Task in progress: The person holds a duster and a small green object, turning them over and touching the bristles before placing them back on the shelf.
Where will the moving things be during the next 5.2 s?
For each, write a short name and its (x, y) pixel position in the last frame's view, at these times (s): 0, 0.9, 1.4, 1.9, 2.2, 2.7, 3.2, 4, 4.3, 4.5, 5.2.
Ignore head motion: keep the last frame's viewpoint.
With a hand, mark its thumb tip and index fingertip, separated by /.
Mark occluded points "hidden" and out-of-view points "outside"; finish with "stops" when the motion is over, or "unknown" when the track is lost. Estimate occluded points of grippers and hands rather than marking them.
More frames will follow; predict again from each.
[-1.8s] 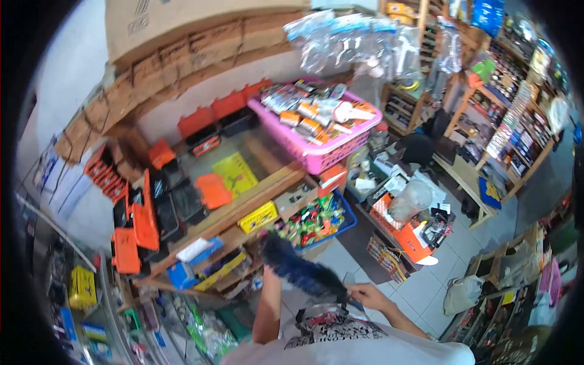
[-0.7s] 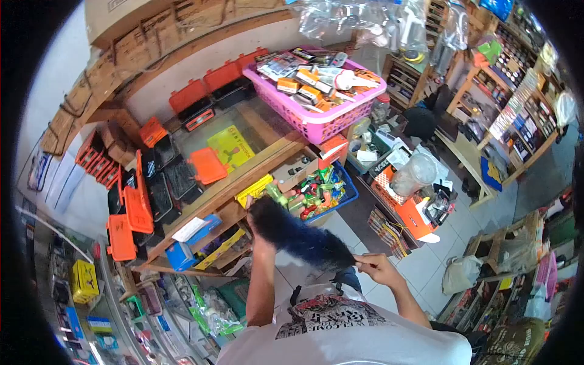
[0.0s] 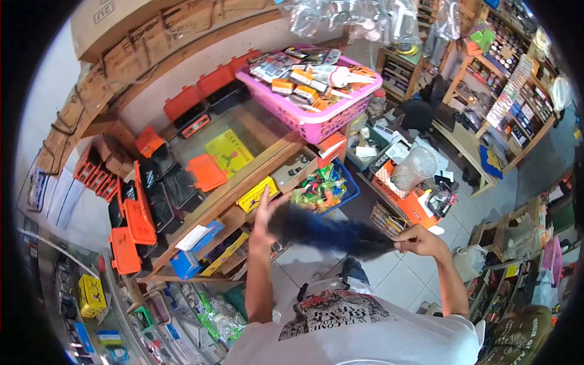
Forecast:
dark blue feather duster with pink handle: (339, 235) (339, 197) (311, 226) (294, 226) (293, 226) (305, 216) (312, 217) (306, 227) (317, 223) (317, 236) (330, 207)
green plastic faucet with black handle: hidden (275, 197) hidden hidden hidden (257, 213) (259, 211) hidden hidden hidden (285, 203)
left hand: (266, 187)/(301, 191) (247, 193)/(270, 176) (267, 196)/(281, 187) (251, 203)/(275, 193) (259, 214)/(277, 199) (234, 211)/(248, 194) (232, 211)/(251, 194) (243, 197)/(257, 180) (255, 188)/(271, 177) (264, 194)/(279, 181) (257, 185)/(279, 169)
right hand: (398, 247)/(392, 242) (389, 240)/(385, 239) (357, 256)/(351, 255) (339, 258)/(334, 259) (338, 259)/(335, 263) (348, 261)/(343, 254) (355, 259)/(347, 249) (355, 259)/(348, 250) (365, 257)/(358, 247) (367, 262)/(360, 252) (369, 255)/(361, 248)

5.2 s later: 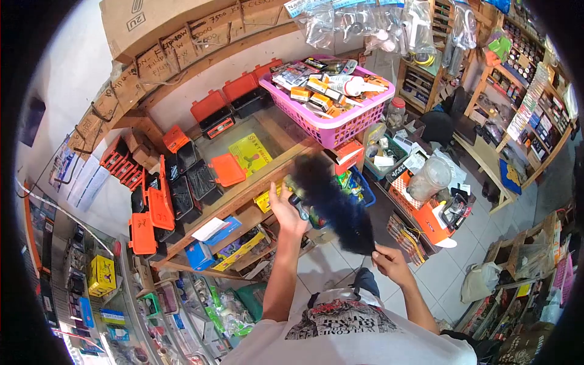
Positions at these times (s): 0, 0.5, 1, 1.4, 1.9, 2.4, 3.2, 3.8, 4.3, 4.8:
dark blue feather duster with pink handle: (339, 209) (333, 223) (326, 216) (319, 223) (333, 211) (325, 219) (315, 232) (302, 240) (319, 248) (337, 246)
green plastic faucet with black handle: (297, 201) hidden hidden hidden (276, 199) (278, 205) hidden hidden (263, 224) (288, 220)
left hand: (271, 182)/(293, 170) (271, 180)/(296, 170) (310, 193)/(331, 189) (291, 199)/(307, 196) (248, 195)/(268, 186) (253, 194)/(277, 180) (254, 202)/(280, 189) (233, 220)/(255, 203) (249, 215)/(275, 212) (272, 208)/(298, 209)
right hand: (373, 258)/(366, 250) (377, 257)/(374, 263) (368, 254)/(363, 244) (360, 256)/(356, 259) (365, 255)/(364, 259) (361, 258)/(360, 257) (361, 262)/(364, 267) (352, 256)/(344, 252) (374, 243)/(366, 237) (394, 241)/(388, 238)

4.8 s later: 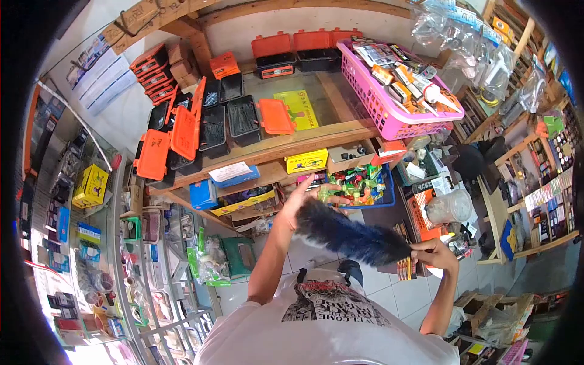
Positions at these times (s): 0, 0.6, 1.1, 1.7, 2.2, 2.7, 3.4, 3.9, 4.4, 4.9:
dark blue feather duster with pink handle: (358, 237) (370, 219) (358, 225) (355, 240) (354, 238) (365, 228) (372, 228) (371, 229) (359, 252) (341, 227)
green plastic faucet with black handle: (328, 194) (326, 217) hidden hidden hidden (316, 224) (323, 228) (321, 229) (338, 204) hidden
left hand: (317, 175)/(343, 187) (318, 175)/(341, 186) (324, 188)/(344, 195) (323, 195)/(336, 198) (337, 200)/(348, 206) (323, 195)/(327, 204) (330, 197)/(339, 201) (327, 192)/(336, 208) (332, 193)/(341, 209) (315, 197)/(327, 197)
right hand: (414, 254)/(409, 248) (419, 252)/(415, 247) (405, 255)/(400, 251) (404, 262)/(403, 267) (403, 269)/(398, 265) (407, 267)/(404, 267) (412, 265)/(412, 272) (410, 269)/(411, 276) (409, 272)/(410, 279) (383, 262)/(381, 254)

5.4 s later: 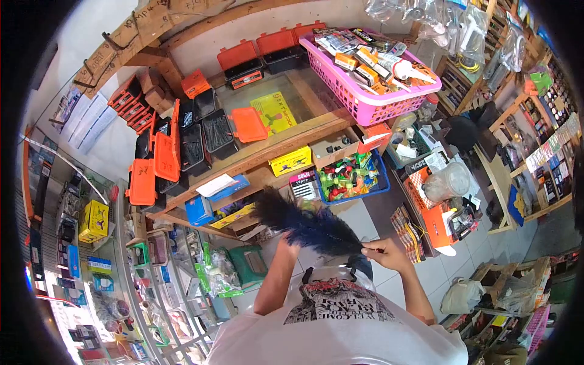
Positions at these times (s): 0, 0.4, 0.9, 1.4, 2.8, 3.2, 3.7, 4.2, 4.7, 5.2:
dark blue feather duster with pink handle: (316, 228) (321, 224) (323, 217) (327, 224) (322, 224) (311, 249) (322, 236) (318, 242) (322, 229) (324, 222)
green plastic faucet with black handle: hidden hidden hidden hidden hidden (290, 199) (289, 197) (288, 196) (278, 188) (269, 181)
left hand: (285, 205)/(291, 202) (290, 206)/(298, 199) (275, 194)/(296, 185) (270, 187)/(294, 182) (279, 193)/(296, 178) (276, 189)/(292, 172) (282, 191)/(299, 170) (268, 191)/(297, 170) (267, 189)/(294, 170) (251, 182)/(279, 156)
right hand: (363, 252)/(360, 246) (364, 251)/(361, 249) (362, 252)/(359, 250) (368, 256)/(366, 249) (367, 264)/(365, 256) (361, 271)/(358, 265) (368, 264)/(367, 257) (367, 266)/(365, 259) (367, 262)/(366, 254) (363, 264)/(360, 260)

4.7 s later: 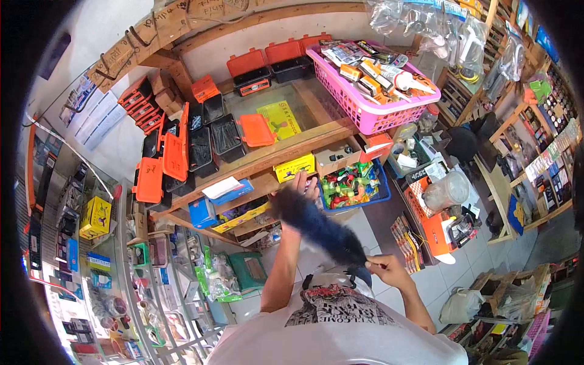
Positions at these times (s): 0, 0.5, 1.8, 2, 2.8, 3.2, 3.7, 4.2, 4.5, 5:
dark blue feather duster with pink handle: (324, 233) (326, 226) (341, 211) (339, 225) (342, 213) (334, 214) (322, 212) (322, 218) (315, 220) (318, 106)
green plastic faucet with black handle: (283, 192) (274, 185) (321, 223) (309, 226) (311, 213) (301, 218) (283, 215) (279, 218) (268, 227) (263, 239)
left hand: (273, 192)/(299, 174) (257, 185)/(285, 161) (322, 200)/(318, 195) (284, 190)/(311, 190) (274, 189)/(313, 186) (278, 193)/(307, 193) (258, 205)/(279, 186) (255, 203)/(276, 186) (247, 214)/(262, 197) (241, 231)/(257, 215)
right hand: (368, 265)/(366, 258) (363, 268)/(361, 264) (376, 253)/(372, 245) (379, 257)/(376, 250) (381, 256)/(376, 254) (376, 251)/(376, 255) (360, 253)/(362, 257) (358, 257)/(356, 256) (369, 242)/(366, 244) (329, 144)/(336, 122)

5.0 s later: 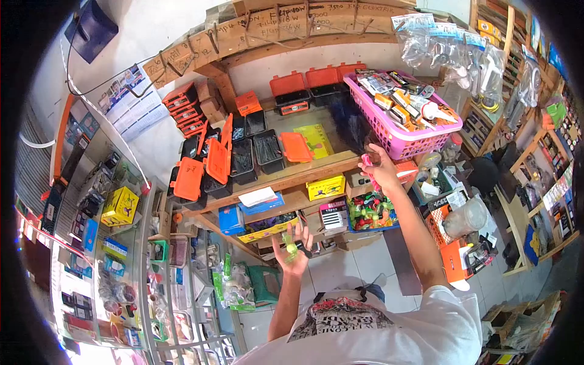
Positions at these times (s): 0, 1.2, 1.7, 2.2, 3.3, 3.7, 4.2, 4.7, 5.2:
green plastic faucet with black handle: (292, 248) (393, 242) (410, 205) (383, 182) hidden hidden hidden hidden hidden
shallow brown cardboard box: (358, 182) (358, 182) (365, 184) (365, 198) (363, 199) (367, 193) (366, 183) hidden hidden
left hand: (272, 238)/(289, 225) (395, 237)/(397, 229) (369, 189)/(365, 186) (381, 218)/(377, 218) (379, 224)/(376, 224) (372, 208)/(369, 208) (361, 172)/(358, 173) (370, 198)/(365, 189) (361, 237)/(359, 235)
right hand: (362, 165)/(369, 145) (403, 242)/(396, 241) (420, 206)/(416, 208) (393, 180)/(390, 182) (364, 170)/(365, 169) (420, 190)/(414, 189) (416, 283)/(414, 287) (412, 276)/(411, 281) (410, 278)/(408, 282)

